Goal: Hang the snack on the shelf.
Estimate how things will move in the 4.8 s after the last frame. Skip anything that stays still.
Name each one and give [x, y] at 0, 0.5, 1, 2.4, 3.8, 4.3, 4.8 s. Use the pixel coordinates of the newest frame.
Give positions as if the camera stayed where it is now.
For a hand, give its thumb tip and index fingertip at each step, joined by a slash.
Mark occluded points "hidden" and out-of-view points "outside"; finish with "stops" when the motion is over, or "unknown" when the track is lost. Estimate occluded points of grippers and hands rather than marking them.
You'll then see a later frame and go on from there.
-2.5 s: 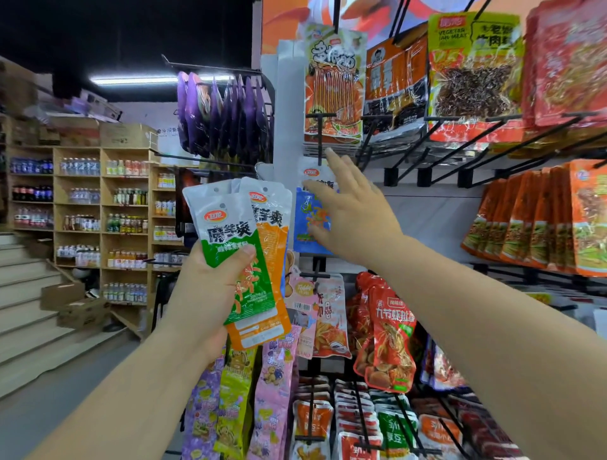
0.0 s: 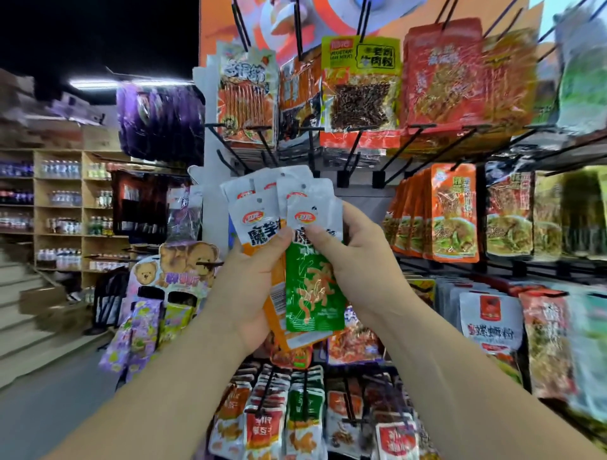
bunch of snack packets: hidden [263, 248] [231, 235] [223, 248] [224, 252] [222, 249] [219, 246]
green snack packet: [313, 266] [307, 268] [328, 235] [301, 191] [303, 206] [303, 211] [291, 229]
orange snack packet: hidden hidden [261, 242] [249, 259] [248, 266] [247, 261] [246, 256]
orange snack packet: hidden hidden [222, 244] [211, 260] stops
right hand: [310, 223]/[307, 206] [301, 234]/[300, 215] [327, 196]/[326, 202] [321, 157]/[331, 167] [304, 226]/[302, 180] [298, 229]/[303, 188] [284, 186]/[292, 204]

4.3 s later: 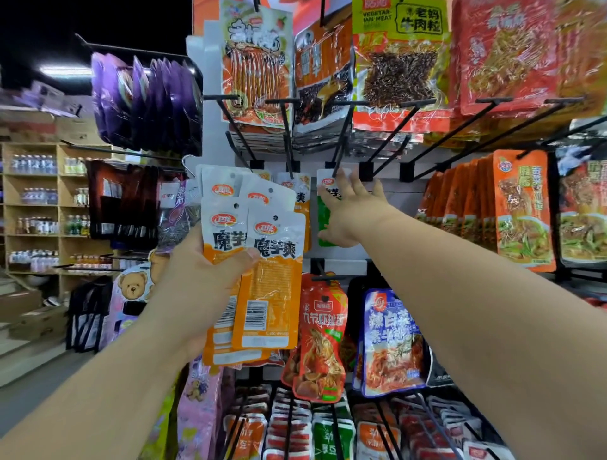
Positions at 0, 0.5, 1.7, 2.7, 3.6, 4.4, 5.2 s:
bunch of snack packets: [237, 260] [234, 257] [197, 254] [195, 260] [196, 262] [188, 258] [164, 373]
green snack packet: [328, 209] [320, 233] stops
orange snack packet: [271, 276] [270, 270] [297, 198] [286, 192] [286, 205] [280, 216] [280, 216]
orange snack packet: [222, 276] [219, 274] [200, 280] [195, 286] [193, 286] [194, 280] [181, 393]
blue snack packet: hidden hidden [232, 230] [231, 235] [232, 236] [225, 231] [209, 316]
right hand: [318, 231]/[322, 182] [310, 178]/[317, 201] [301, 145]/[308, 161] [295, 135]/[309, 157] [277, 224]/[283, 167] [250, 174]/[266, 208] [204, 375]/[225, 306]

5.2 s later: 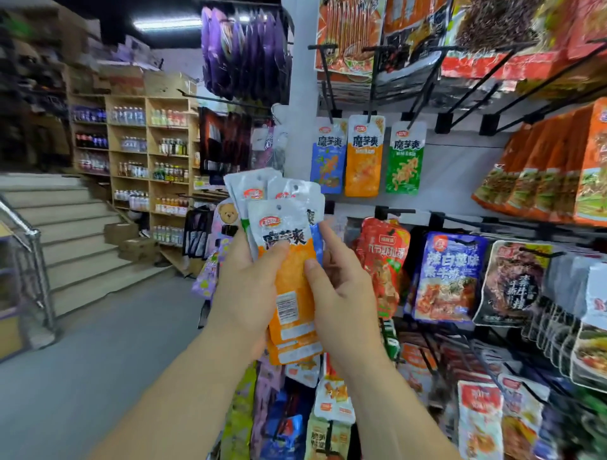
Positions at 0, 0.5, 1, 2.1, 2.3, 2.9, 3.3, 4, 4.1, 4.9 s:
bunch of snack packets: [277, 256] [254, 269] [275, 196] [295, 178] [294, 179] [294, 182] [295, 182] [297, 180] [295, 180] [283, 173]
orange snack packet: [287, 270] [302, 289] [412, 207] [377, 138] [374, 130] [368, 133] [372, 132] [362, 147] [364, 149] [371, 133]
orange snack packet: hidden [264, 313] [284, 240] [299, 214] [299, 215] [298, 217] [298, 218] [299, 217] [300, 216] [299, 207]
blue snack packet: [307, 223] [273, 230] [301, 177] [319, 161] [318, 162] [319, 166] [320, 166] [322, 167] [321, 167] [307, 150]
left hand: [286, 242]/[286, 216] [278, 277]/[267, 241] [290, 208]/[282, 174] [308, 186]/[301, 156] [307, 188]/[299, 159] [307, 190]/[300, 160] [308, 189]/[299, 159] [309, 189]/[301, 159] [309, 188]/[301, 159] [306, 179]/[293, 147]
right hand: [304, 260]/[317, 219] [300, 282]/[313, 259] [399, 202]/[403, 175] [384, 85]/[389, 119] [382, 81]/[403, 108] [384, 87]/[402, 103] [386, 81]/[407, 104] [367, 142]/[381, 110] [360, 158]/[364, 115] [322, 152]/[332, 150]

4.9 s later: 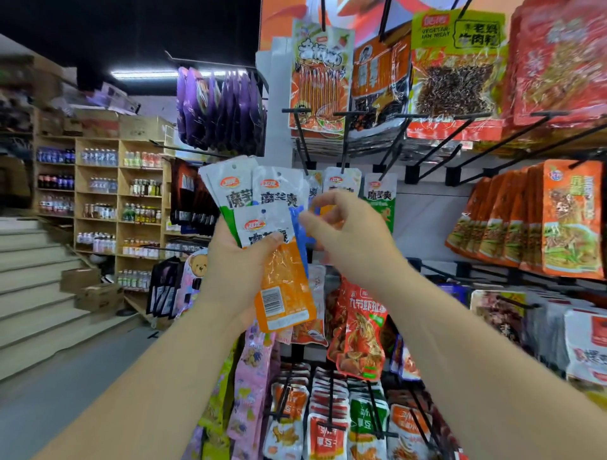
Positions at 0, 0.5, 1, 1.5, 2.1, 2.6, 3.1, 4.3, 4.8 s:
bunch of snack packets: [258, 232] [255, 229] [270, 216] [268, 220] [263, 230] [264, 231] [265, 231] [243, 214] [202, 216]
orange snack packet: [276, 267] [297, 282] [364, 258] [374, 211] [344, 194] [341, 204] [337, 209] [328, 195] [328, 195]
blue snack packet: [283, 209] [272, 219] [293, 224] [288, 232] [284, 242] [284, 241] [286, 241] [304, 259] [335, 208]
blue snack packet: hidden hidden hidden hidden hidden hidden hidden [276, 229] [239, 239]
gold snack packet: hidden hidden hidden hidden hidden hidden hidden [265, 216] [216, 204]
left hand: [282, 237]/[268, 206] [272, 230]/[267, 204] [287, 228]/[276, 196] [281, 237]/[272, 207] [277, 247]/[268, 220] [279, 246]/[272, 217] [280, 244]/[273, 216] [274, 245]/[270, 217] [226, 235]/[218, 204]
right hand: [298, 212]/[308, 209] [289, 272]/[303, 236] [353, 244]/[363, 219] [366, 155]/[375, 180] [346, 151]/[355, 163] [343, 184]/[366, 175] [330, 234]/[329, 186] [307, 238]/[317, 234] [323, 173]/[333, 188]

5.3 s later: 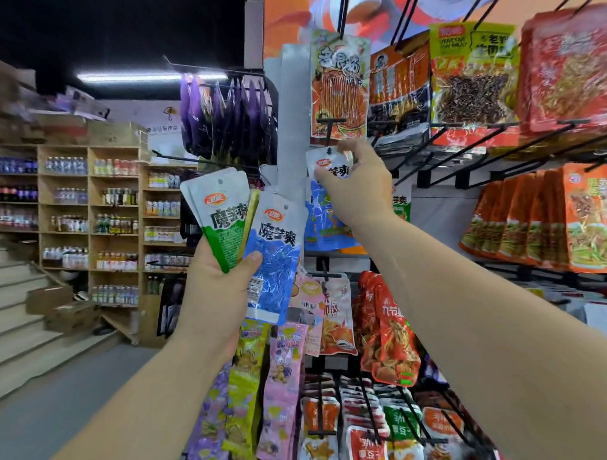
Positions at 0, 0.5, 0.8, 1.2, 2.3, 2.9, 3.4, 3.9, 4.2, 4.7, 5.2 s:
bunch of snack packets: [235, 232] [243, 242] [247, 237] [242, 236] [274, 222] [271, 233] [246, 235] [238, 230] [227, 226] [232, 228] [232, 225]
blue snack packet: [328, 201] [320, 207] [323, 211] [317, 206] [339, 184] [339, 184] hidden hidden hidden hidden hidden
blue snack packet: [274, 258] [279, 267] [284, 262] [282, 263] [342, 266] [397, 243] [334, 200] [325, 196] stops
gold snack packet: [250, 220] [257, 233] [262, 227] [257, 228] [310, 229] [306, 263] [287, 261] [282, 256] [275, 253] [280, 256] [280, 254]
left hand: [259, 254]/[251, 218] [265, 265]/[261, 234] [270, 259]/[265, 226] [265, 261]/[259, 225] [315, 251]/[301, 224] [294, 257]/[287, 227] [272, 258]/[264, 232] [267, 254]/[258, 225] [260, 251]/[253, 221] [264, 255]/[258, 223] [265, 253]/[259, 221]
right hand: [321, 162]/[338, 146] [324, 205]/[330, 170] [316, 230]/[311, 185] [306, 234]/[307, 186] [342, 241]/[339, 232] [374, 177]/[373, 203] [336, 145]/[339, 159] [341, 152]/[355, 164] [339, 150]/[353, 162] stops

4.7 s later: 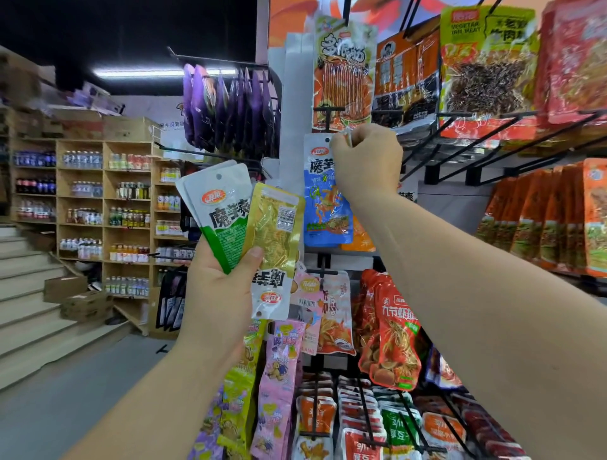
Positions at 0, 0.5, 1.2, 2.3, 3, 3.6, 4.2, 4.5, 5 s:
bunch of snack packets: [223, 220] [223, 217] [244, 225] [229, 222] [360, 248] [462, 298] [504, 267] [461, 226] [438, 216]
blue snack packet: [327, 191] [327, 188] [327, 201] [321, 208] [341, 209] [364, 211] stops
gold snack packet: [273, 250] [272, 248] [289, 258] [277, 253] [449, 269] [535, 299] [535, 276] [567, 223] [519, 194]
left hand: [257, 248]/[250, 215] [257, 246]/[250, 213] [273, 255]/[269, 222] [263, 250]/[257, 216] [378, 260]/[372, 228] [481, 287]/[471, 271] [519, 253]/[531, 242] [471, 214]/[446, 195] [463, 190]/[411, 182]
right hand: [343, 138]/[356, 155] [340, 137]/[355, 152] [332, 214]/[332, 174] [311, 223]/[314, 190] [450, 221]/[453, 227] [590, 333]/[534, 292] [547, 239]/[548, 256] [578, 188]/[574, 198] [532, 155]/[523, 161]

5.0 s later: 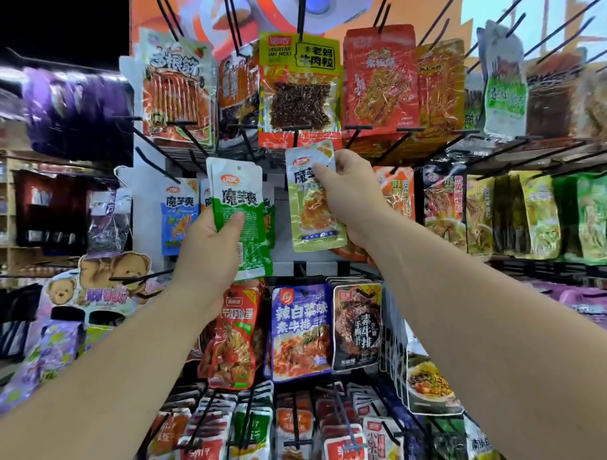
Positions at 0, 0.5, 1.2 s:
gold snack packet: [315, 197] [302, 202] [300, 204]
left hand: [243, 194]/[223, 188] [231, 210]/[196, 203] [234, 211]/[204, 202]
right hand: [319, 163]/[313, 168] [310, 176]/[310, 183] [305, 151]/[325, 183]

